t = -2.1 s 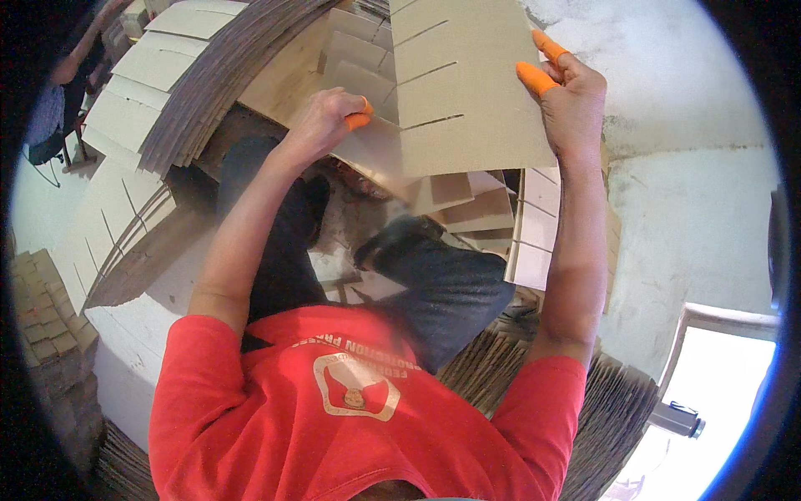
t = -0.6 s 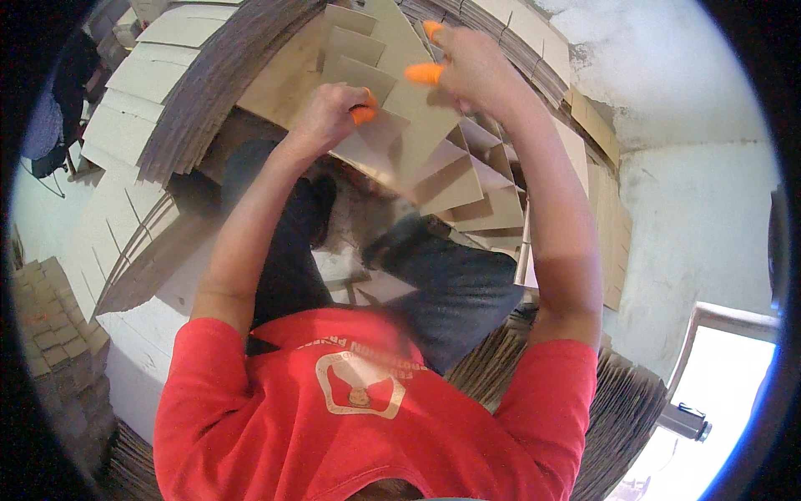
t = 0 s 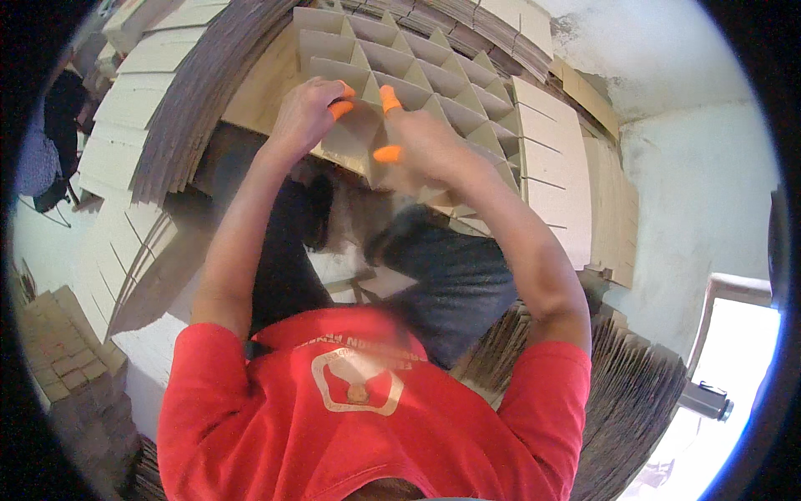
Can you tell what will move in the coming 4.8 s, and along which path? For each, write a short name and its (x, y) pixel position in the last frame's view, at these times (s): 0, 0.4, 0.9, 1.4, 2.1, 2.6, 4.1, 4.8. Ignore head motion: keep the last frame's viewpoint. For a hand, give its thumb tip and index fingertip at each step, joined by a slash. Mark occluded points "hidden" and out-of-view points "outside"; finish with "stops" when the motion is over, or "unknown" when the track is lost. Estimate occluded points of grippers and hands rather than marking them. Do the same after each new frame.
cardboard divider grid: (413, 106) (419, 96) (437, 86) (451, 117) (293, 55) (129, 43) hidden hidden
short slotted cardboard sheet: (365, 100) (375, 107) (408, 79) hidden hidden hidden hidden hidden
short slotted cardboard sheet: (551, 163) (551, 163) (535, 175) (635, 208) (612, 181) (583, 145) (577, 109) (588, 116)
long slotted cardboard sheet: (501, 13) (501, 13) (501, 13) (501, 13) (501, 13) (501, 13) outside outside
left hand: (342, 107)/(348, 90) (355, 90)/(415, 46) (403, 57)/(442, 14) (382, 62)/(400, 54) outside outside (470, 26)/(483, 15) (497, 22)/(508, 19)
right hand: (388, 141)/(392, 108) (441, 80)/(466, 55) (587, 189)/(583, 182) (660, 226)/(666, 227) (631, 212)/(634, 209) (599, 190)/(584, 179) (558, 148)/(553, 151) (567, 150)/(561, 148)

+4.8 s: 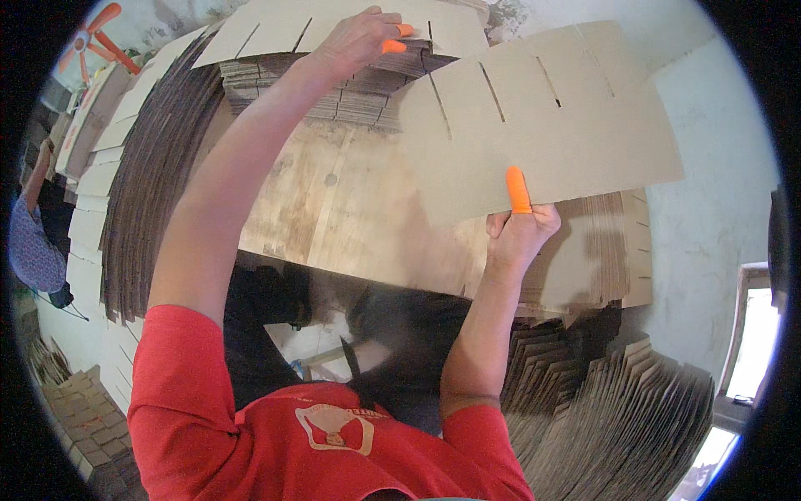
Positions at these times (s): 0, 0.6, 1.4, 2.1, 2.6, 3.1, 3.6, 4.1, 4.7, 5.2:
short slotted cardboard sheet: (538, 125) (564, 118) (560, 108) (527, 102) (535, 96) (522, 113) (469, 103) (497, 132) (507, 114) (500, 121)
long slotted cardboard sheet: (325, 28) (295, 65) (315, 161) (353, 191) (357, 205) hidden hidden hidden hidden hidden
long slotted cardboard sheet: hidden hidden (339, 29) (315, 36) (313, 77) (321, 166) (379, 201) (357, 188) (350, 186) (351, 217)
long slotted cardboard sheet: hidden hidden hidden hidden hidden (343, 25) (359, 15) (296, 43) (298, 73) (317, 107)
left hand: (397, 41)/(410, 31) (382, 77)/(395, 58) (406, 230)/(411, 215) (386, 51)/(398, 35) (388, 97)/(398, 82) (411, 230)/(420, 208) (360, 35)/(376, 22) (384, 41)/(401, 19) (364, 56)/(381, 32) (387, 125)/(403, 103)
right hand: (523, 180)/(512, 181) (513, 188)/(504, 189) (486, 178)/(481, 185) (464, 178)/(469, 181) (465, 175)/(470, 190) (470, 180)/(476, 202) (450, 162)/(452, 172) (464, 193)/(464, 198) (467, 195)/(473, 209) (467, 182)/(474, 197)

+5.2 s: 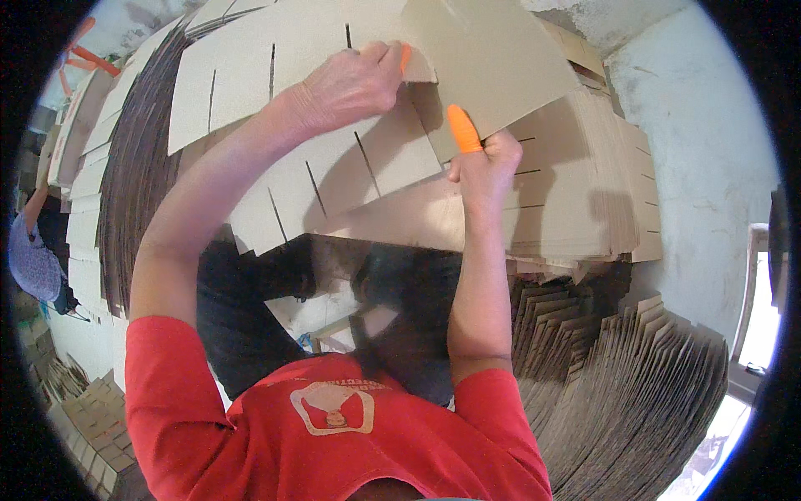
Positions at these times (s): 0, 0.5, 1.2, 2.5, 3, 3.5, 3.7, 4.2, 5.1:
short slotted cardboard sheet: (488, 69) (477, 76) (479, 72) (440, 53) (380, 68) (453, 161) stops
long slotted cardboard sheet: hidden hidden hidden hidden (321, 266) (312, 213) stops
long slotted cardboard sheet: (338, 175) hidden hidden hidden (295, 248) (321, 182) stops
long slotted cardboard sheet: (294, 69) (341, 165) (345, 143) (315, 200) (303, 196) (294, 136) stops
long slotted cardboard sheet: hidden outside (264, 6) (239, 86) (278, 161) (294, 105) stops
short slotted cardboard sheet: (557, 188) (557, 188) (557, 188) (557, 188) (557, 188) (557, 188) (557, 188) (557, 188) (562, 165)
left hand: (370, 81)/(384, 58) (410, 110)/(403, 57) outside (341, 73)/(341, 54) (318, 109)/(312, 52) (183, 178)/(147, 153) (163, 180)/(156, 166) (160, 148)/(171, 130) (206, 176)/(186, 148)
right hand: (458, 131)/(467, 146) (474, 132)/(476, 121) (484, 138)/(479, 122) (448, 130)/(500, 85) (405, 76)/(391, 32) (440, 90)/(457, 60) (488, 191)/(504, 160) (558, 195)/(572, 170) (616, 190)/(622, 191)

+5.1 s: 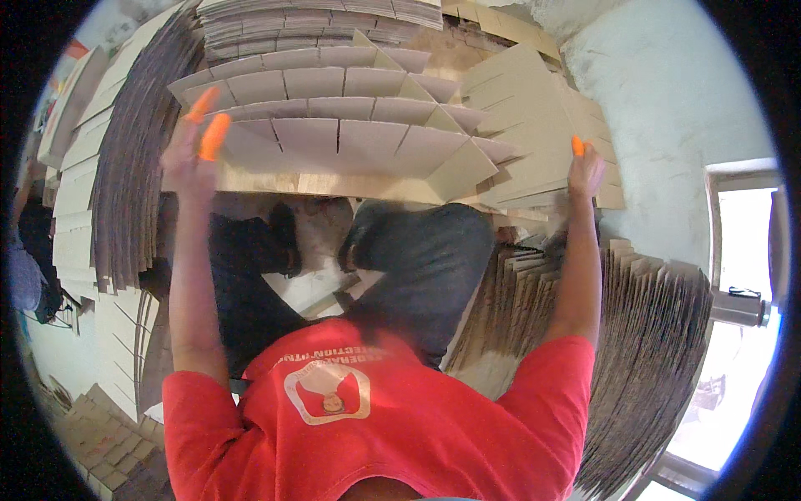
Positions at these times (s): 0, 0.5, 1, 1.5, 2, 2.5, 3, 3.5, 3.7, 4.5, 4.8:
long slotted cardboard sheet: (338, 148) (338, 148) (338, 168) (321, 160) stops
long slotted cardboard sheet: (340, 109) (340, 109) (340, 109) (307, 126) (318, 129) (300, 116) stops
long slotted cardboard sheet: (328, 83) (328, 83) (328, 83) (328, 83) (328, 83) (301, 95) (302, 91) (207, 109) stops
long slotted cardboard sheet: (319, 58) (319, 58) (319, 58) (319, 58) (319, 58) (319, 58) (319, 58) (288, 60) (290, 63) stops
short slotted cardboard sheet: (526, 125) (592, 78) (449, 74) (432, 77) (423, 77) (408, 89) (376, 96) (364, 85) (368, 85) (361, 87) (359, 96)
left hand: (224, 120)/(210, 92) (338, 132)/(339, 101) (343, 150)/(343, 138) (330, 107)/(329, 92) (326, 106)/(322, 95) (295, 80)/(296, 77) (301, 76)/(298, 73) (281, 58)/(283, 44) (279, 64)/(279, 58) (266, 67)/(270, 56) (271, 68)/(283, 44)
right hand: (575, 146)/(580, 148) (622, 124)/(630, 124) (530, 111)/(548, 65) (509, 110)/(522, 65) (506, 113)/(520, 58) (488, 138)/(500, 84) (447, 134)/(442, 85) (433, 149)/(424, 101) (436, 158)/(431, 110) (411, 112)/(390, 78) (393, 116)/(386, 101)

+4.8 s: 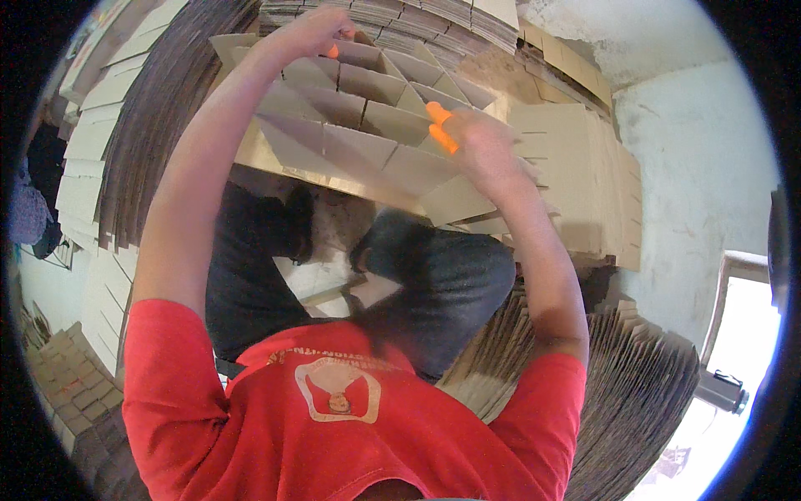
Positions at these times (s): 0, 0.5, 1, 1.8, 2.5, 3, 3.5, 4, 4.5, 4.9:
long slotted cardboard sheet: (357, 157) (357, 157) (357, 157) (350, 180) (342, 183) (326, 183) (306, 182) (268, 190) stops
long slotted cardboard sheet: (354, 55) (237, 62) (237, 62) (237, 62) (237, 62) (237, 62) (237, 62) (279, 44) stops
short slotted cardboard sheet: (423, 106) (453, 142) stops
short slotted cardboard sheet: (563, 169) (563, 169) (634, 160) (447, 93) (414, 98) (401, 91) (392, 79) stops
left hand: (329, 48)/(347, 26) (390, 79)/(412, 37) (325, 143)/(335, 113) (346, 149)/(344, 142) (354, 142)/(354, 133) (352, 147)/(350, 139) (341, 127)/(339, 110) (299, 41)/(308, 22) (300, 40)/(299, 40) (294, 46)/(295, 45)
right hand: (451, 134)/(446, 116) (579, 212)/(604, 205) (638, 203)/(659, 200) (542, 116)/(566, 68) (490, 93)/(500, 45) (490, 99)/(503, 53) (492, 119)/(506, 71) (500, 127)/(519, 79) (504, 134)/(520, 85) (495, 130)/(512, 76)

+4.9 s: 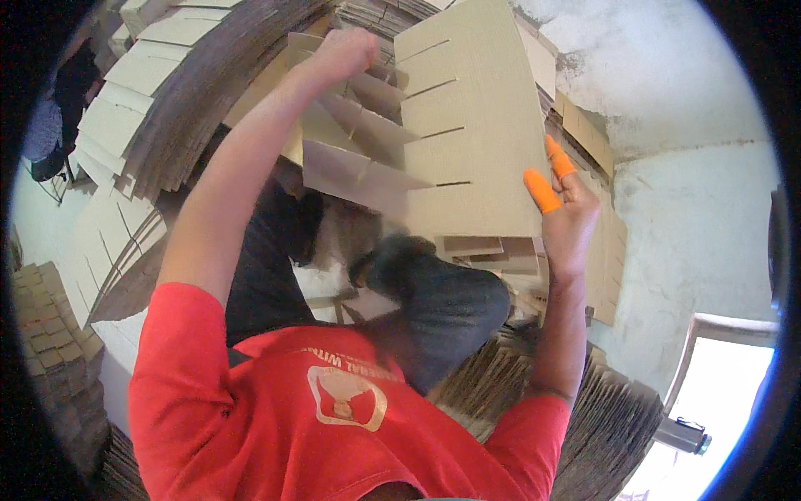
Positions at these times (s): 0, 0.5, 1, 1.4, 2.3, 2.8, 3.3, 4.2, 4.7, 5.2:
long slotted cardboard sheet: (363, 182) (363, 182) (390, 184) (407, 192) (414, 188) (414, 188) (378, 180) stops
long slotted cardboard sheet: (376, 60) (381, 59) (324, 49) stops
short slotted cardboard sheet: (473, 125) (438, 120) (435, 125) (432, 143) (448, 169) (448, 169) hidden hidden hidden hidden
short slotted cardboard sheet: (564, 225) (564, 225) (564, 225) (564, 225) (561, 224) (630, 202) (481, 106) (431, 88) (435, 87) (414, 88)
left hand: (362, 59)/(362, 58) (374, 50)/(373, 46) (382, 165)/(382, 156) (391, 162)/(396, 156) (384, 161)/(407, 120) (338, 140)/(343, 102) (348, 149)/(351, 139) (357, 143)/(358, 135) stops
right hand: (526, 181)/(549, 141) (476, 170)/(483, 122) (474, 176)/(477, 119) (449, 202)/(442, 155) (583, 266)/(597, 261) (641, 253)/(655, 245) (560, 137)/(582, 109) (502, 99)/(515, 70) (497, 116)/(515, 86) (478, 121)/(491, 90)

